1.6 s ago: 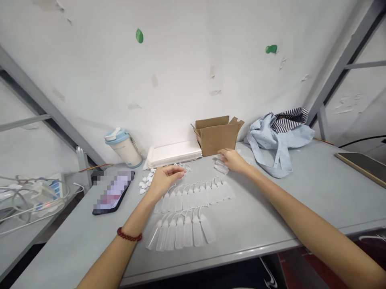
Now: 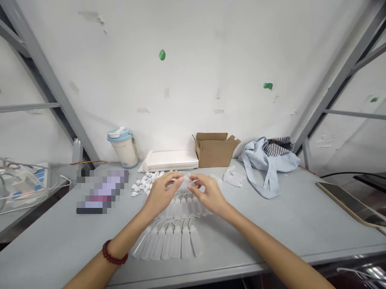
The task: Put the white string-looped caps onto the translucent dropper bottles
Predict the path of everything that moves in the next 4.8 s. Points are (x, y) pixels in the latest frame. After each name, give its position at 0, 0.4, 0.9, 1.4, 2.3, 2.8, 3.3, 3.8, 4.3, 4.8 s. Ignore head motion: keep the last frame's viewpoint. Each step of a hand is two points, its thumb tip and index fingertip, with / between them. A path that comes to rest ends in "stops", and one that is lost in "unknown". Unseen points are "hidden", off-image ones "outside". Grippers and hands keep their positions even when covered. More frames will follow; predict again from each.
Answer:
translucent dropper bottle: (192, 181) (188, 184) (191, 184) (190, 186) (191, 185) (192, 185) (191, 186) (191, 187) (194, 193) (204, 241)
white string-looped cap: (185, 177) (183, 177) (186, 180) (186, 180) (189, 178) (190, 179) (189, 179) (189, 181) (192, 182) (202, 224)
left hand: (183, 177)/(186, 179) (181, 178)/(185, 173) (183, 180)/(186, 178) (185, 182)/(185, 180) (190, 191)/(193, 177) (191, 193)/(192, 181) (191, 194)/(192, 175) (192, 193)/(193, 178) (197, 200)/(197, 181) (211, 251)/(213, 225)
right hand: (190, 186)/(187, 179) (187, 191)/(183, 184) (191, 187)/(185, 180) (189, 190)/(183, 178) (189, 185)/(191, 178) (189, 184)/(193, 179) (189, 187)/(193, 180) (189, 188)/(192, 181) (201, 173)/(197, 176) (207, 171)/(205, 169)

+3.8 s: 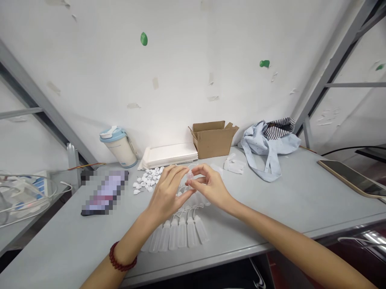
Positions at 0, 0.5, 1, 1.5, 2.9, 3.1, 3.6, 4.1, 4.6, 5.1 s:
translucent dropper bottle: (192, 179) (194, 185) (212, 227) (209, 229) (207, 232) stops
white string-looped cap: (189, 173) (192, 175) (208, 213) hidden (204, 218) stops
translucent dropper bottle: hidden hidden hidden hidden (216, 170) (214, 170) (213, 171) (213, 169) (197, 173) (195, 175)
white string-looped cap: hidden hidden hidden hidden hidden hidden (175, 169) (177, 167) (189, 171) (189, 172)
left hand: (192, 186)/(192, 171) (198, 192)/(196, 174) (216, 239)/(215, 214) (210, 236)/(212, 220) unknown
right hand: (189, 181)/(192, 174) (199, 165)/(196, 168) (206, 162)/(204, 160) (207, 163)/(205, 158) (216, 167)/(213, 167) (215, 171)/(212, 169) (217, 173)/(212, 170) (214, 170)/(211, 169) (199, 176)/(193, 171) (195, 179)/(189, 169)

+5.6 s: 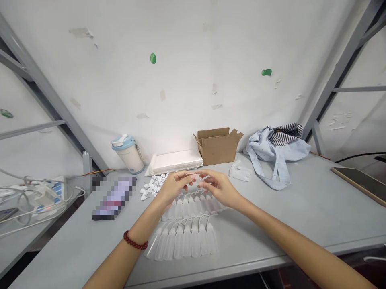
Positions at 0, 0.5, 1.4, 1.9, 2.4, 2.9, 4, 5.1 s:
translucent dropper bottle: (201, 180) (202, 182) (201, 178) (201, 179) (202, 181) (208, 192) (217, 234) (216, 235)
white string-looped cap: (196, 177) (197, 178) (196, 173) (199, 172) (200, 172) (206, 181) hidden hidden
left hand: (196, 176)/(199, 177) (199, 178)/(201, 182) (199, 177)/(197, 179) (201, 184)/(200, 171) (204, 187)/(201, 169) (209, 200)/(208, 180) (223, 255)/(215, 226) (221, 250)/(212, 227)
right hand: (199, 183)/(193, 174) (198, 185)/(196, 176) (199, 181)/(196, 175) (202, 175)/(198, 174) (202, 176)/(199, 174) (218, 163)/(214, 171) (222, 160)/(218, 167) (220, 161)/(218, 169)

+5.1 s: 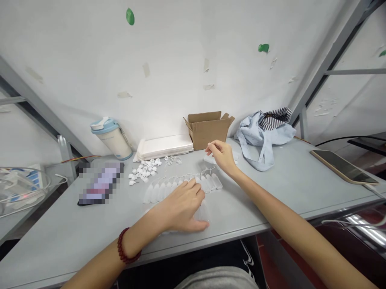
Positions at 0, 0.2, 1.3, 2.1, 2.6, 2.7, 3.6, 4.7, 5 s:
translucent dropper bottle: (209, 160) (209, 160) (207, 162) (206, 155) (206, 155) (206, 154) (199, 155) (190, 158) (191, 159)
white string-looped cap: hidden hidden hidden (169, 156) (170, 157) (170, 157) (170, 159) (179, 160) (182, 160)
left hand: (207, 225)/(200, 205) (209, 228)/(201, 207) (163, 167)/(171, 165) (166, 161)/(172, 158) (169, 159)/(173, 156) (169, 159)/(172, 156) (170, 160)/(171, 159) (179, 160)/(178, 158) (183, 162)/(182, 159)
right hand: (210, 144)/(207, 152) (209, 145)/(207, 152) (208, 163)/(204, 160) (204, 158)/(198, 152) (203, 155)/(199, 149) (203, 155)/(199, 149) (200, 157)/(197, 154) (194, 156)/(195, 155) (193, 157)/(195, 156)

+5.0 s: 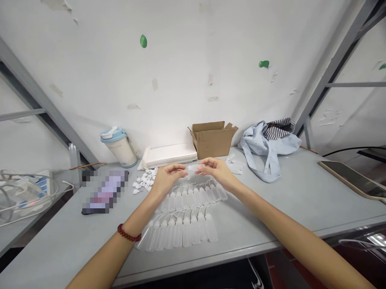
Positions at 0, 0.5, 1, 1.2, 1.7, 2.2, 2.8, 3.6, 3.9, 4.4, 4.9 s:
translucent dropper bottle: (195, 169) (199, 174) (194, 178) (198, 172) (196, 176) (218, 219) (217, 228) stops
white string-looped cap: (186, 169) (192, 174) (187, 175) (194, 166) (194, 168) (217, 206) (216, 210) (215, 215) stops
translucent dropper bottle: hidden hidden hidden hidden hidden hidden hidden hidden (225, 165) (220, 167) (215, 168)
left hand: (187, 171)/(186, 168) (191, 173)/(191, 173) (187, 167)/(187, 177) (183, 162)/(182, 162) (199, 181)/(200, 167) (225, 238)/(224, 212) (226, 242)/(218, 222) (170, 172)/(174, 172) (174, 176)/(182, 177) (166, 177)/(177, 171) (167, 174)/(176, 171)
right hand: (197, 166)/(199, 166) (195, 172)/(197, 172) (191, 180)/(185, 173) (194, 168)/(190, 169) (193, 168)/(190, 170) (221, 149)/(217, 154) (213, 153)/(211, 161) (223, 163)/(219, 161) (226, 166)/(223, 163) (221, 169)/(218, 166) (216, 170)/(212, 168)

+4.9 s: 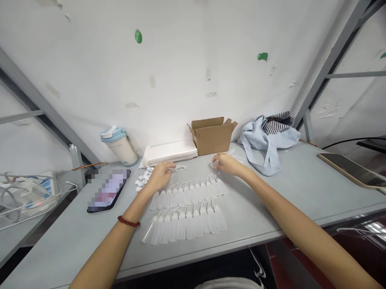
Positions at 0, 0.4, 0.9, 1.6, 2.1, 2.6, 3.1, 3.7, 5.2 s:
translucent dropper bottle: (215, 164) (214, 166) (210, 164) (200, 168) (199, 170) (198, 172) (196, 173) (198, 178) (224, 213)
white string-looped cap: (174, 169) (172, 168) (171, 165) (182, 167) (186, 169) (192, 170) (193, 165) (197, 170) (223, 198)
left hand: (168, 170)/(177, 167) (172, 171)/(175, 171) (172, 166)/(174, 168) (183, 166)/(184, 168) (187, 168)/(188, 171) (192, 170)/(193, 173) (195, 173)/(193, 163) (200, 183)/(201, 166) (227, 224)/(225, 211)
right hand: (216, 165)/(212, 164) (212, 161)/(212, 167) (214, 167)/(206, 164) (199, 171)/(195, 163) (197, 174)/(191, 165) (194, 176)/(190, 171) (196, 169)/(190, 165) (195, 172)/(190, 174) (218, 158)/(217, 158)

